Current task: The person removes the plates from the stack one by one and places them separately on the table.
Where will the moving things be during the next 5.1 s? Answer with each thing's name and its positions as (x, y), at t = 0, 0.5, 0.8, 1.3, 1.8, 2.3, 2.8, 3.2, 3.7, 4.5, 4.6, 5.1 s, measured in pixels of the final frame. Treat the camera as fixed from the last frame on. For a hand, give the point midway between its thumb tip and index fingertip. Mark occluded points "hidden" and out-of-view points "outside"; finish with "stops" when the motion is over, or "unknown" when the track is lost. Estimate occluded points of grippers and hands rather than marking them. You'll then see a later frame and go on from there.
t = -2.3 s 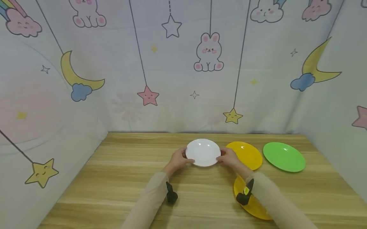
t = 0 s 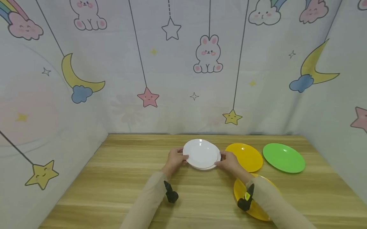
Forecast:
small white plate: (201, 153) (195, 150) (190, 151) (175, 149) (168, 152) (166, 155) stops
left hand: (183, 151) (178, 149) (172, 149) (159, 149) (152, 153) (150, 157) (149, 159) (147, 158) (150, 149) (176, 150) (178, 150) (185, 153)

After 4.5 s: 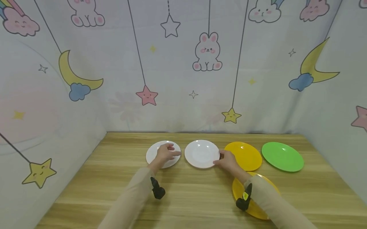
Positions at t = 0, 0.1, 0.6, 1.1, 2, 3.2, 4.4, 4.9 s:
white plate: (202, 154) (202, 154) (202, 154) (202, 154) (202, 154) (201, 154) (191, 149) (181, 145)
left hand: (174, 148) (176, 148) (184, 151) (185, 153) (185, 157) (182, 154) (173, 146) (162, 144)

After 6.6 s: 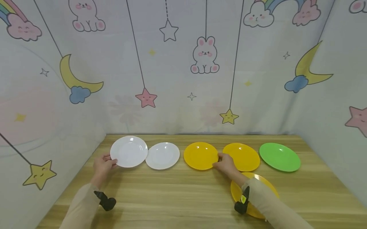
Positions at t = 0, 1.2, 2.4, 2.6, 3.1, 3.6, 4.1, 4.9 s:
left hand: (113, 157) (112, 166) stops

